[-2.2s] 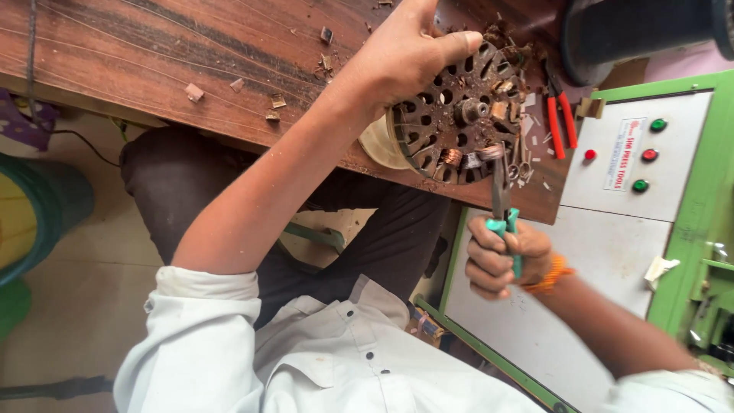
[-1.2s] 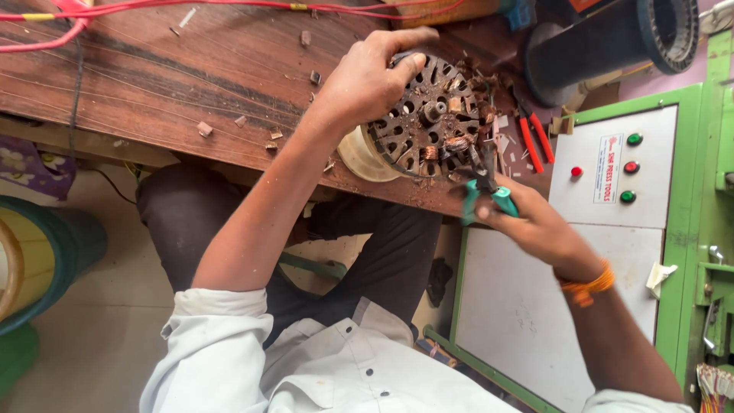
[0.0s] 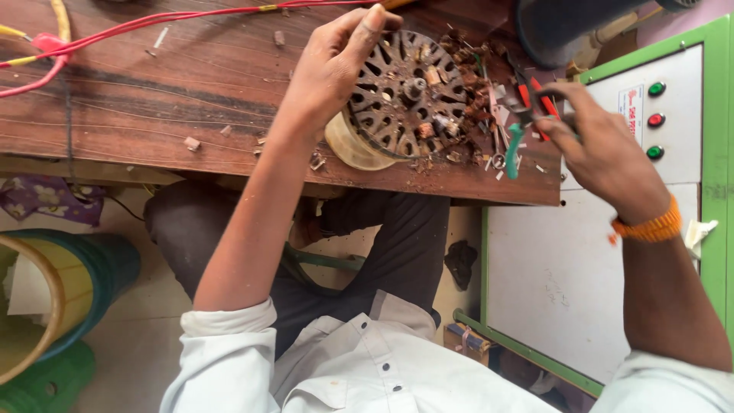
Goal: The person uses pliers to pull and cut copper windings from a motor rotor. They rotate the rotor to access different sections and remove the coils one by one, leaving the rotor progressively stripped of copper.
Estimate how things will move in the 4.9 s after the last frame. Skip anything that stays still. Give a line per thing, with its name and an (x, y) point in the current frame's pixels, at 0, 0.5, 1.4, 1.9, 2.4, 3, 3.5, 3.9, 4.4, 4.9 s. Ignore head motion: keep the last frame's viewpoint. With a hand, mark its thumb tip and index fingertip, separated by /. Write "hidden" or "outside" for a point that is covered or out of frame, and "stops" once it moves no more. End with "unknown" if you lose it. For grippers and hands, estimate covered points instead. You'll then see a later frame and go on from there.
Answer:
teal-handled pliers: (526, 117) (564, 113) (500, 168) (486, 197) (490, 153) (477, 162) (481, 147) (529, 131) (551, 122) (526, 137)
round slotted metal motor rotor: (407, 94) (416, 98) (432, 102) (437, 115) (413, 92) (414, 92) (413, 85) (416, 85) (408, 90) (407, 96)
copper wire coil: (444, 123) (444, 123) (452, 127) (459, 153) (445, 135) (443, 111) (391, 138) hidden hidden hidden
left hand: (381, 15)/(400, 16) (423, 30)/(421, 17) (414, 35)/(405, 35) (437, 43)/(425, 16) (400, 28)/outside (390, 28)/outside (386, 21)/outside (391, 22)/outside (388, 4)/(399, 2) (420, 22)/(413, 20)
right hand: (545, 125)/(551, 95) (560, 147)/(561, 113) (494, 199)/(500, 210) (501, 216)/(499, 231) (501, 171)/(499, 159) (494, 184)/(467, 183) (503, 157)/(489, 131) (525, 149)/(531, 130) (563, 120)/(564, 88) (549, 124)/(537, 115)

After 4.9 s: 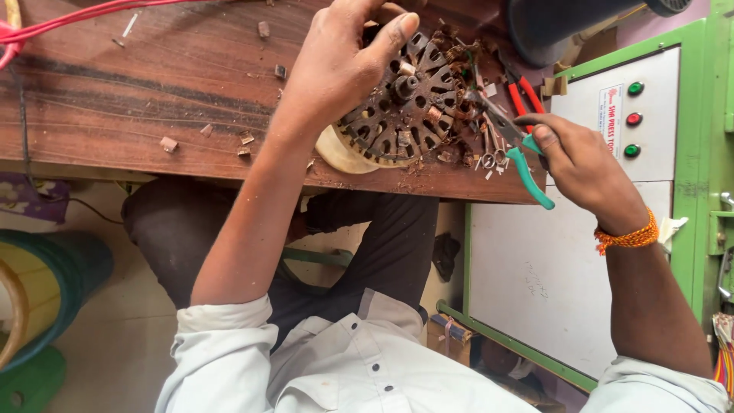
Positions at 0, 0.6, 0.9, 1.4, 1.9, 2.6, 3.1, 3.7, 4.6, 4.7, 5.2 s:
teal-handled pliers: (515, 137) (514, 146) (500, 159) (477, 150) (472, 169) (458, 196) (470, 170) (462, 168) (514, 111) (502, 106) (549, 127)
round slotted metal motor rotor: (398, 94) (400, 95) (401, 94) (403, 95) (407, 116) (420, 116) (404, 108) (403, 98) (398, 86) stops
copper wire coil: (434, 115) (434, 115) (434, 115) (434, 115) (438, 141) (450, 148) (436, 146) (433, 133) (487, 65) hidden hidden
left hand: (413, 18)/(405, 15) (410, 29)/(400, 22) (402, 17)/(394, 2) (398, 22)/(399, 17) (417, 44)/(418, 37) (425, 35)/(412, 2) (399, 31)/outside (392, 24)/outside outside outside (308, 14)/outside
right hand: (537, 125)/(525, 114) (542, 146)/(538, 110) (531, 173)/(525, 135) (487, 173)/(479, 129) (492, 193)/(484, 159) (483, 204)/(486, 229) (472, 182)/(474, 169) (476, 195)/(449, 190) (508, 128)/(512, 118) (503, 120)/(503, 103) (561, 129)/(550, 125)

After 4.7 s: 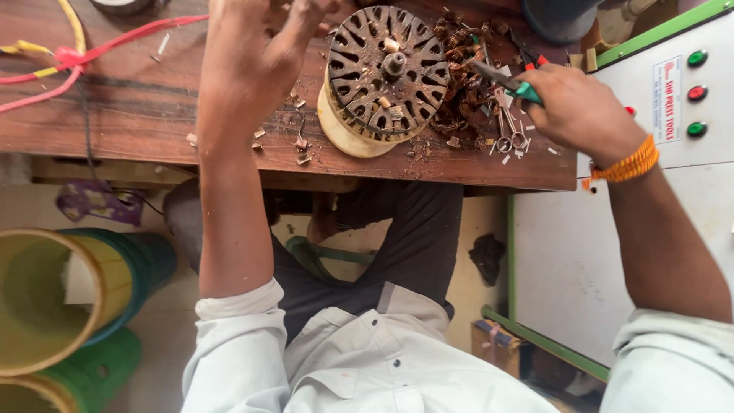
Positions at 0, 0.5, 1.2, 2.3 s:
teal-handled pliers: (514, 86) (574, 105) (523, 110) (523, 110)
left hand: outside (287, 9)/outside outside outside
right hand: (522, 103)/(522, 86) (593, 108)/(582, 106) (545, 137)/(540, 131) (578, 145)/(578, 137)

